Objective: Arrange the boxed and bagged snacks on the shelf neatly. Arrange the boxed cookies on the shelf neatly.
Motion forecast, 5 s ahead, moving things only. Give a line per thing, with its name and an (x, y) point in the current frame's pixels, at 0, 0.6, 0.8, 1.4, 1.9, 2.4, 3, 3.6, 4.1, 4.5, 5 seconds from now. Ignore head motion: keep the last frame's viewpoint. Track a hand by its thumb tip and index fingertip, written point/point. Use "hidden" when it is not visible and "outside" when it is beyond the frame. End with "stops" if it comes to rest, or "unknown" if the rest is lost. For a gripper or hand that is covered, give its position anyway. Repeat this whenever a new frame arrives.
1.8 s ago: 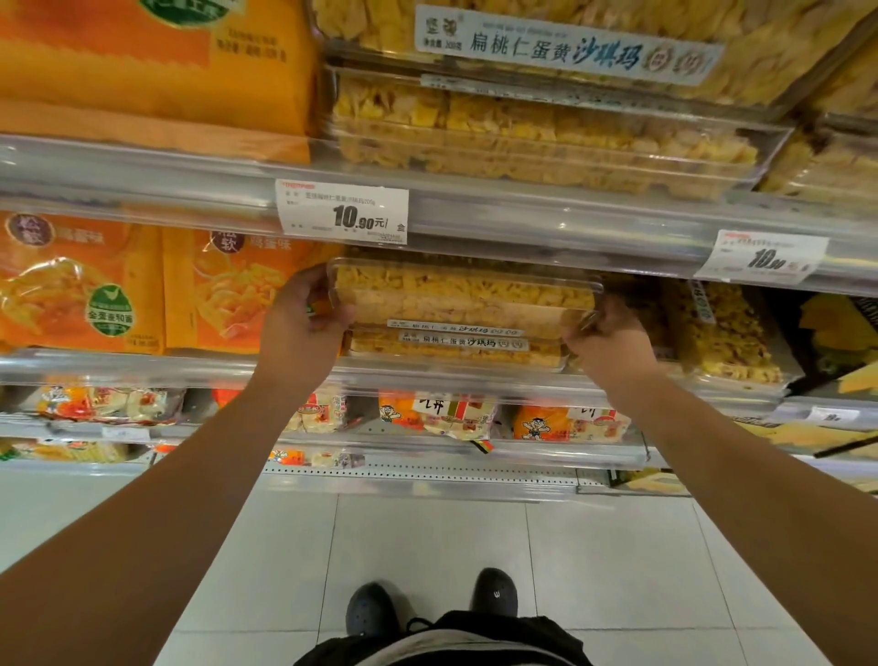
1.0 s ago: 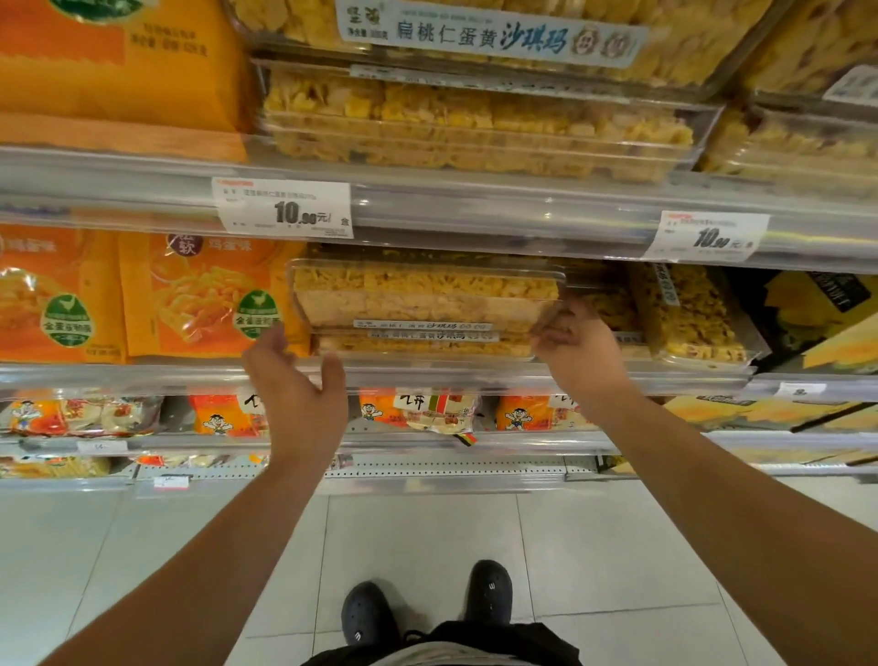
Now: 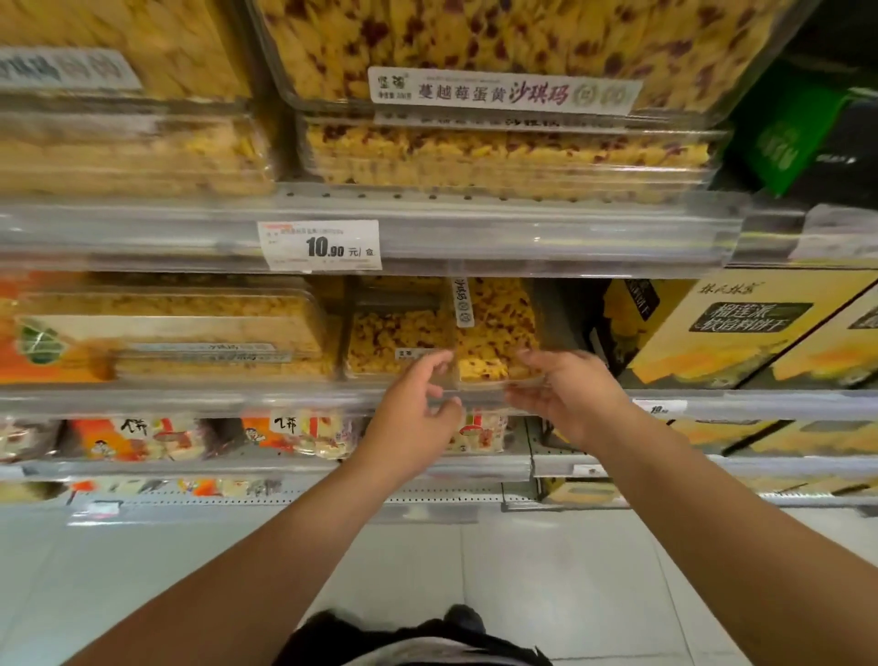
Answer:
clear box of cranberry sachima: (494, 330) (455, 307) (449, 314) (457, 321) (452, 321) (456, 320) (448, 323) stops
left hand: (463, 397)/(454, 344) (383, 372)/(330, 309) (377, 362)/(329, 283) (340, 319)/(346, 269) (334, 317)/(331, 262) (338, 323)/(334, 257) (545, 296)/(603, 217) (755, 278)/(806, 140) outside outside unknown
right hand: (515, 356)/(524, 353) (549, 304)/(555, 271) (546, 306)/(550, 275) (544, 336)/(554, 291) (545, 351)/(545, 320) (547, 347)/(549, 317) (698, 346)/(723, 286) outside outside outside outside

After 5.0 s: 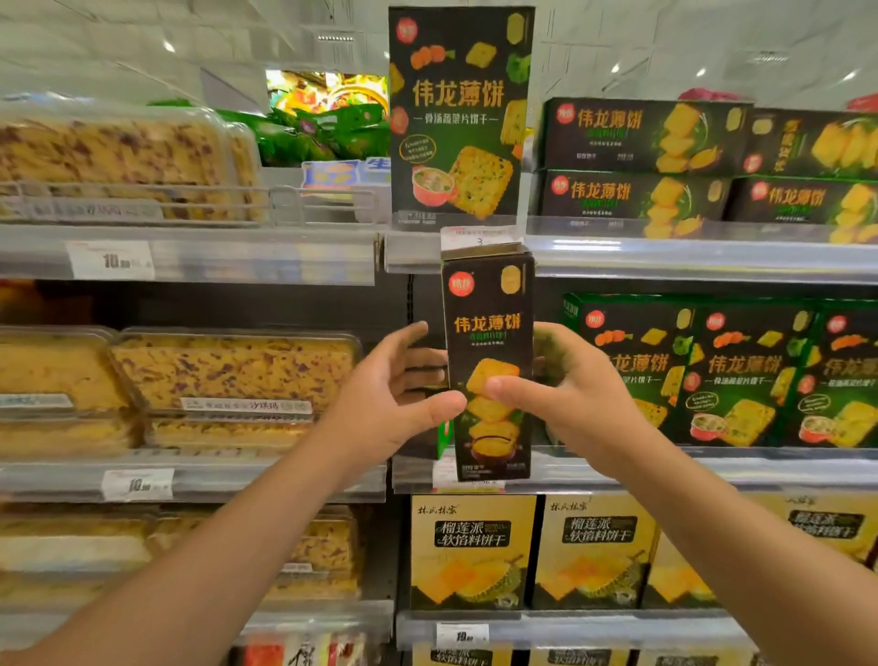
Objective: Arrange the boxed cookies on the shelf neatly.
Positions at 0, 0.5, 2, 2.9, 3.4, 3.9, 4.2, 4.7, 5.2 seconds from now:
slim black cracker box: (488, 364) (365, 150) (290, 122) stops
slim black cracker box: (428, 413) (428, 413) (428, 393) (362, 124) (327, 27) (343, 116) stops
large green and black cracker box: (460, 118) (460, 118) (460, 118) (460, 118) (460, 118) (460, 118) (460, 118) (462, 115) (480, 56)
left hand: (469, 408)/(434, 328) (318, 220)/(314, 165) (394, 415)/(399, 363) (312, 195)/(313, 154) (276, 219)/(268, 186) (276, 224)/(268, 185) (277, 225)/(268, 184) (274, 223)/(266, 181) (366, 240)/(361, 182)
right hand: (483, 386)/(500, 330) (333, 166)/(372, 103) (416, 482)/(405, 407) (370, 46)/outside outside (331, 41)/(348, 17) (335, 57)/outside (430, 85)/outside (457, 53)/outside

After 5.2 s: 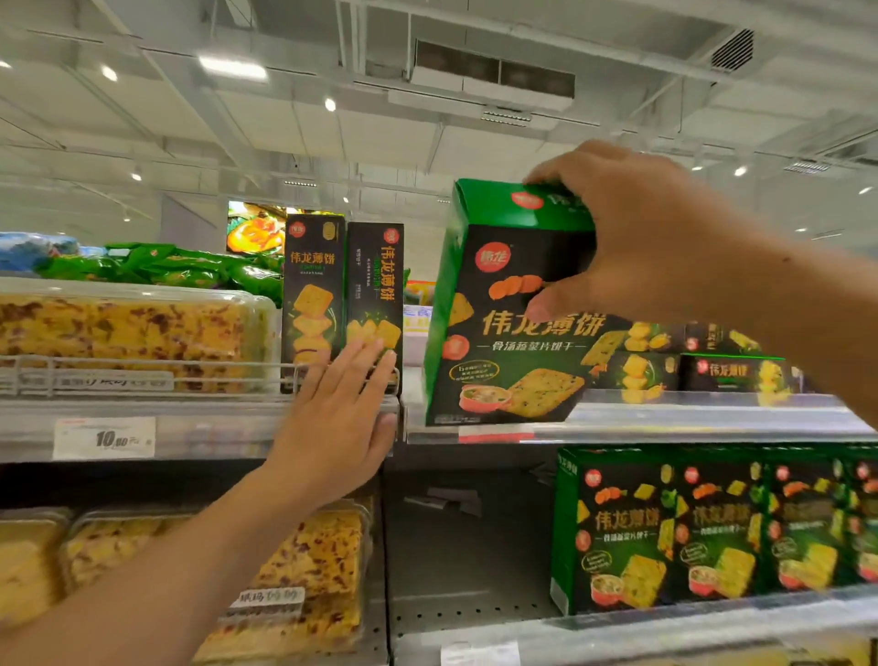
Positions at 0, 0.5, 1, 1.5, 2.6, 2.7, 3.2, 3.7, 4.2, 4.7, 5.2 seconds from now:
slim black cracker box: (313, 299) (313, 299) (313, 299) (313, 299) (313, 299) (313, 299) (313, 299) (313, 299) (313, 299) (313, 293) (375, 187)
slim black cracker box: (373, 302) (373, 302) (373, 302) (373, 302) (373, 302) (373, 302) (408, 287) (448, 369) stops
large green and black cracker box: (528, 302) (481, 539) (491, 534) (512, 533) stops
left hand: (389, 412)/(382, 355) (399, 413)/(388, 363) (403, 413)/(389, 358) (402, 411)/(392, 359) (358, 405)/(356, 353) (355, 410)/(353, 357) stops
right hand: (522, 310)/(520, 186) (511, 571)/(509, 467) (487, 490)/(471, 432) (502, 480)/(480, 430) (415, 329)/(417, 332) (388, 302)/(409, 278) (415, 297)/(415, 258) (450, 354)/(417, 329) (441, 351)/(419, 317) (299, 320)/(320, 312) (381, 212)/(379, 186)

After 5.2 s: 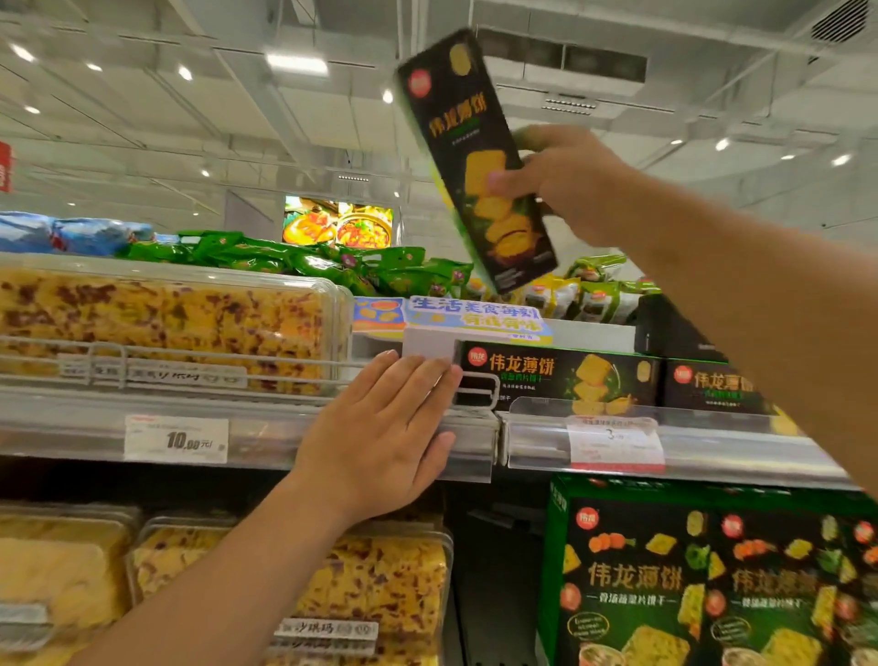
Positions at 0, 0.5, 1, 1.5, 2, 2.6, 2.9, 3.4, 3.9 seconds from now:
slim black cracker box: (476, 162) (548, 312) (545, 312) (550, 314) (535, 307) (535, 307) hidden hidden hidden
left hand: (444, 427)/(443, 364) (442, 425)/(442, 364) (443, 425)/(440, 365) (444, 426)/(438, 367) (572, 445)/(552, 386) outside outside outside outside
right hand: (485, 190)/(484, 159) (548, 304)/(520, 277) (551, 302)/(519, 281) (575, 308)/(545, 256) (841, 445)/(793, 386) outside outside outside outside

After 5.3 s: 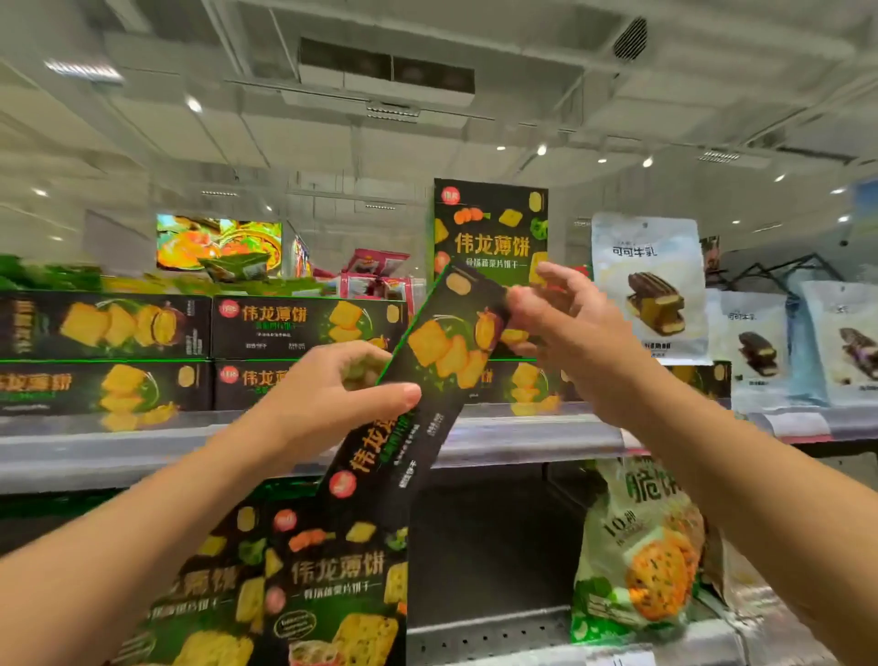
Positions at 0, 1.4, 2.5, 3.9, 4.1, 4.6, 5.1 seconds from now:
slim black cracker box: (418, 384) (349, 405) (397, 417) (465, 369) (533, 271) (517, 305) (493, 333)
large green and black cracker box: (491, 254) (558, 265) (485, 568) (471, 558) stops
left hand: (417, 393)/(407, 367) (353, 396)/(343, 396) (391, 421)/(378, 408) (445, 377)/(453, 345) (449, 337)/(454, 292) (451, 316)/(465, 287) (437, 325)/(455, 297)
right hand: (505, 298)/(523, 270) (569, 247)/(558, 131) (479, 522)/(474, 479) (507, 347)/(514, 300) (583, 240)/(581, 225) (556, 292)/(577, 283) (534, 329)/(548, 328)

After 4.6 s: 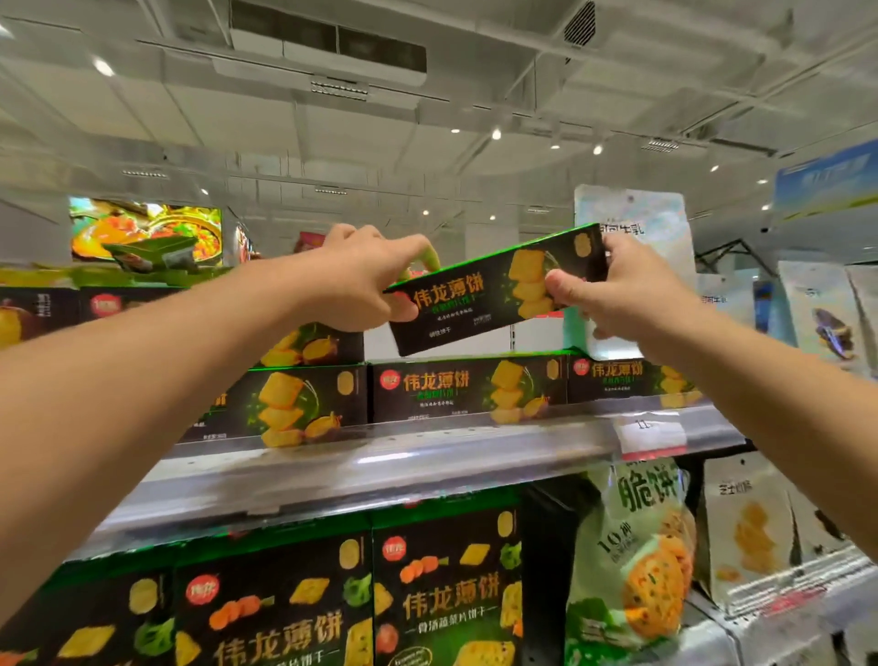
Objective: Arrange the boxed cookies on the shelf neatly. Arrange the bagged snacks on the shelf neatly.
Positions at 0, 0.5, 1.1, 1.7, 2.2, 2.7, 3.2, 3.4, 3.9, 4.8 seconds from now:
slim black cracker box: (497, 290) (467, 325) (459, 324) stops
white cocoa milk snack pouch: (637, 254) (637, 254) (637, 254) (637, 254) (637, 254) (637, 254) (647, 274) (716, 245) (773, 294) (756, 326)
left hand: (416, 305)/(433, 269) (400, 317)/(420, 281) (479, 412)/(494, 365) (569, 432)/(551, 433) (603, 409)/(582, 418) (642, 403)/(625, 412) (642, 406)/(624, 413) (646, 406)/(622, 414) (770, 408)/(741, 385) (751, 408)/(727, 385)
right hand: (543, 273)/(565, 262) (515, 318)/(530, 316) (567, 392)/(571, 346) (643, 471)/(628, 412) (704, 444)/(678, 416) (722, 319)/(714, 288) (655, 310)/(646, 291) (717, 290)/(713, 267) (773, 332)/(765, 301) (750, 353)/(753, 346)

